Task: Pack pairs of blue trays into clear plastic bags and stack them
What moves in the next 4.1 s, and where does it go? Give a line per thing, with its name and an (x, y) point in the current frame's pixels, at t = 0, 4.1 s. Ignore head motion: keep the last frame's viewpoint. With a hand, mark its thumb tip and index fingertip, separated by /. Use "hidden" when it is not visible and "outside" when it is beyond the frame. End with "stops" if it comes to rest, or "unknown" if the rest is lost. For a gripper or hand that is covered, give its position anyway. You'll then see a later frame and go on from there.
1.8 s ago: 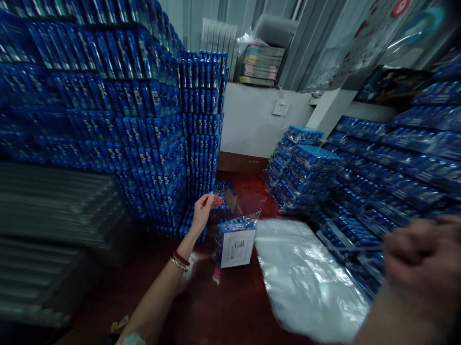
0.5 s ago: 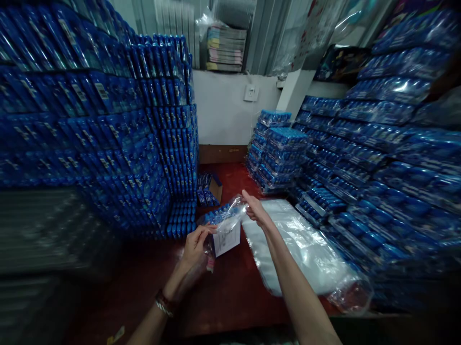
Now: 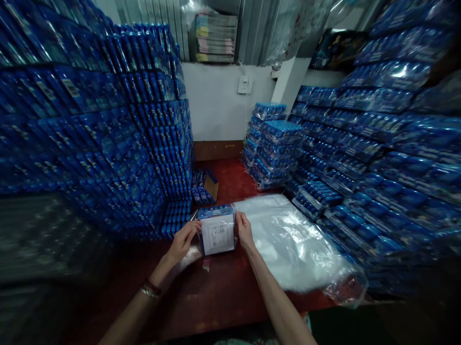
bagged blue tray with white label: (217, 231) (285, 112)
right hand: (237, 213)/(235, 219) (307, 107)/(321, 112)

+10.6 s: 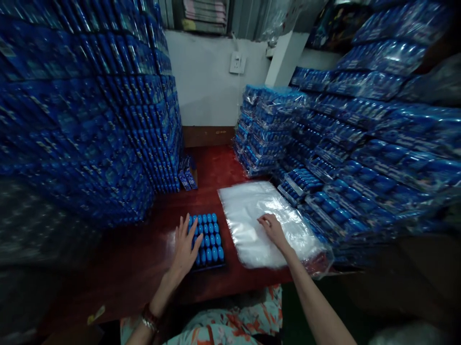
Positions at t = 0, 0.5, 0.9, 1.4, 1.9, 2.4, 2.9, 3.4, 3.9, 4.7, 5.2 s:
clear plastic bag: (263, 223) (262, 224) (256, 225) (255, 226) (261, 223) (207, 164) (196, 207) (196, 224) (200, 229) (198, 228) (203, 244)
left hand: (201, 234)/(199, 219) (239, 232)/(240, 212) (253, 213)/(259, 207) (244, 188)/(246, 185) (228, 182)/(231, 181) (179, 172)/(179, 163) (185, 228)/(189, 227) (182, 245)/(187, 243) (185, 240)/(187, 243) (188, 241)/(185, 244) (181, 278)/(180, 282)
right hand: (258, 221)/(258, 225) (263, 209)/(262, 216) (259, 195)/(262, 203) (258, 187)/(251, 186) (251, 183)/(255, 188) (237, 170)/(235, 163) (218, 214)/(213, 216) (223, 225)/(217, 225) (219, 233)/(215, 236) (225, 242)/(220, 232) (231, 269)/(224, 270)

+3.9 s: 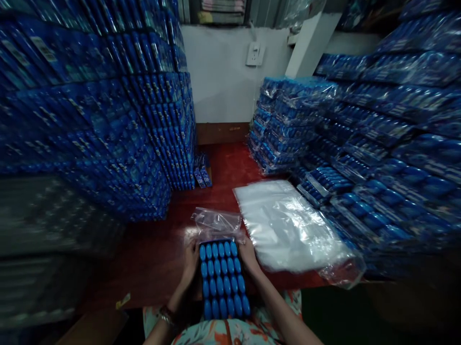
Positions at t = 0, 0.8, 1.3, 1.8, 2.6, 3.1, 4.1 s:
pack of blue bottles: (223, 278) (223, 278) (223, 278) (225, 273) (215, 226) (213, 225) (210, 226)
clear plastic bag: (217, 227) (215, 226) (221, 244) (225, 270) (216, 219) (211, 214) (209, 217)
left hand: (202, 238)/(204, 240) (205, 239)/(202, 241) (200, 275)/(199, 279) (207, 314)/(204, 318) (196, 195)/(196, 194) (179, 190)/(180, 182) (185, 189)/(193, 191)
right hand: (236, 233)/(232, 235) (242, 242)/(237, 232) (250, 271)/(243, 271) (255, 309)/(258, 318) (235, 184)/(239, 189) (233, 180)/(240, 181) (213, 149)/(212, 154)

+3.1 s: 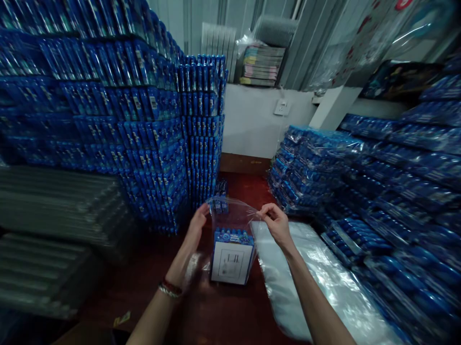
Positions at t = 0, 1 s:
left hand: (206, 210)/(206, 202) (213, 210)/(219, 213)
right hand: (258, 211)/(264, 214) (245, 180)/(242, 183)

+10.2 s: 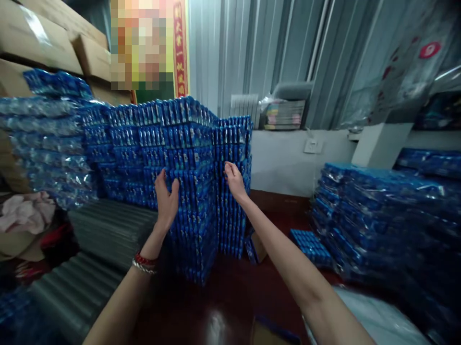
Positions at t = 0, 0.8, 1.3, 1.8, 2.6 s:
pack of blue bottles: (184, 110) (176, 113) (200, 110) (266, 246) outside
left hand: (176, 180)/(164, 168) (183, 119)/(160, 112) (200, 108)/(184, 90) (276, 295)/(244, 234) (269, 344)/(255, 312)

